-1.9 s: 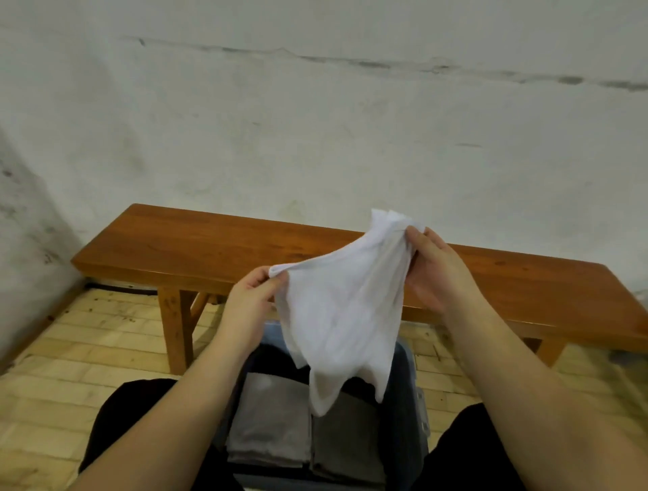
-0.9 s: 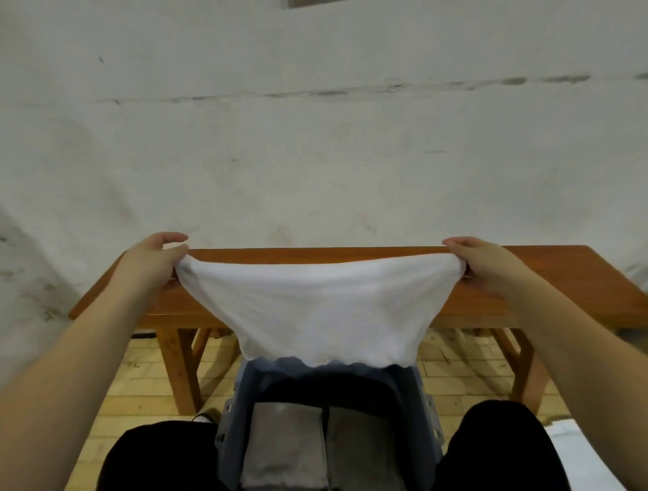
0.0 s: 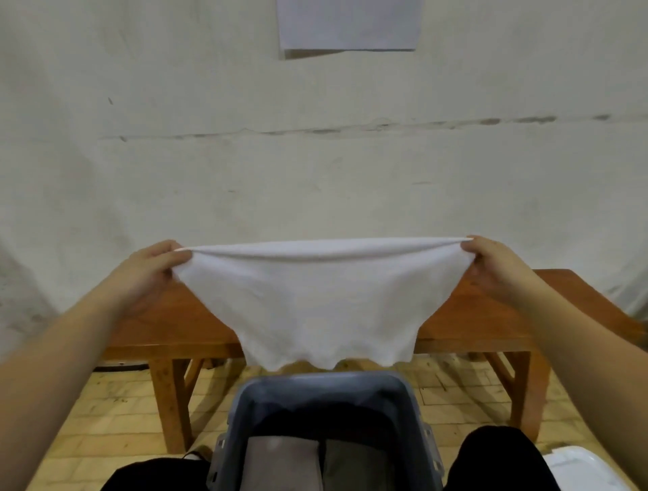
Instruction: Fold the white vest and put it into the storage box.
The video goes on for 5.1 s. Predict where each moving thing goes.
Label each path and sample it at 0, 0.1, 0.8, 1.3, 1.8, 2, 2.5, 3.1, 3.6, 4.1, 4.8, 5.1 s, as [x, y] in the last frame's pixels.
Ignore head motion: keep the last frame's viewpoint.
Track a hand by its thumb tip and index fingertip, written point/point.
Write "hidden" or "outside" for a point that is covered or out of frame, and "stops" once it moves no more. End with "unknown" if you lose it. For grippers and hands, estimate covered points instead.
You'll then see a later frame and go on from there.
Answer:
white vest: [326, 299] [327, 293] [324, 333] [343, 310] [338, 315] [346, 300] [328, 305] [326, 295] [337, 281] [337, 302] [337, 328] [336, 331]
left hand: [195, 249]/[190, 261] [185, 238]/[187, 247] [306, 183]/[316, 195] [336, 208]/[339, 188] [289, 226]/[299, 229] [349, 310]/[319, 252] [269, 242]/[269, 242] [266, 234]/[270, 234] [290, 214]/[291, 214] [301, 252]/[302, 253] [300, 333]/[292, 344] [307, 340]/[302, 347]
right hand: [460, 239]/[452, 249] [459, 234]/[449, 239] [336, 205]/[328, 206] [319, 219]/[319, 213] [329, 206]/[345, 204] [329, 202]/[342, 202] [389, 244]/[386, 239] [389, 240]/[394, 241] [380, 212]/[382, 212] [375, 252]/[374, 253] [383, 335]/[386, 346] [370, 331]/[375, 345]

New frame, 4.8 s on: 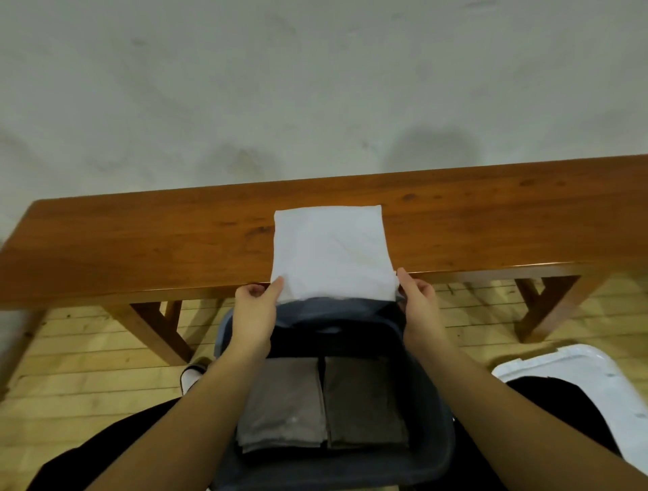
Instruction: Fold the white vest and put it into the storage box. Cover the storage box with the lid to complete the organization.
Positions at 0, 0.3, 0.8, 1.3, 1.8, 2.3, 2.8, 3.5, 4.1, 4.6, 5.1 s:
white vest: [332, 254] [331, 258] [344, 303] [360, 393] [363, 381] [356, 402] [362, 408] stops
white plastic box lid: [599, 395] [599, 395] [599, 395] [599, 395] [599, 395] [599, 395] [599, 395] [599, 395] [601, 449] [636, 458] outside
left hand: [280, 275]/[271, 286] [291, 282]/[286, 289] [293, 344]/[299, 334] [304, 385]/[310, 386] [330, 398]/[330, 404] [317, 438]/[316, 438] [404, 330]/[410, 336] [549, 384]/[544, 387] [486, 400]/[488, 404] [540, 380]/[549, 385] [637, 366]/outside
right hand: [395, 272]/[398, 284] [378, 268]/[383, 281] [400, 330]/[391, 320] [409, 385]/[406, 383] [411, 392]/[412, 396] [405, 422]/[407, 429] [432, 335]/[435, 347] [565, 433]/[561, 436] [517, 437]/[512, 428] [564, 435]/[571, 435] outside

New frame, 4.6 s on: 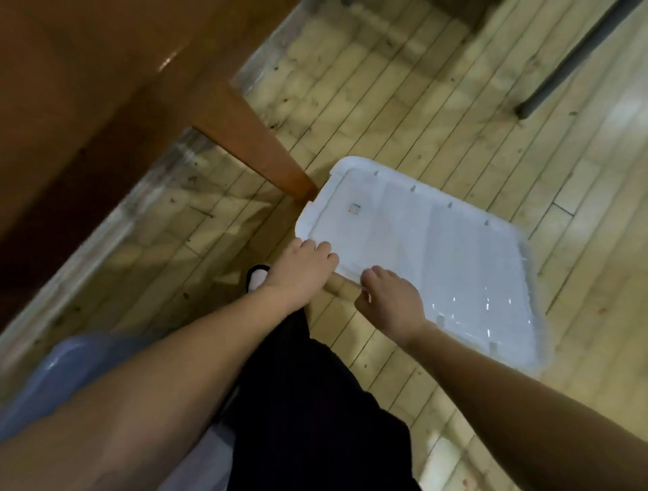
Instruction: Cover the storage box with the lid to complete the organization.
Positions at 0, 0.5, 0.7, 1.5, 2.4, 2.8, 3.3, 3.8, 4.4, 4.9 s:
white plastic box lid: [425, 258] [482, 246] [581, 172] hidden outside outside outside [142, 466] [147, 467] [147, 471]
left hand: [314, 264]/[327, 257] [272, 295]/[291, 300] unknown
right hand: [365, 298]/[369, 294] [431, 309]/[442, 323] unknown

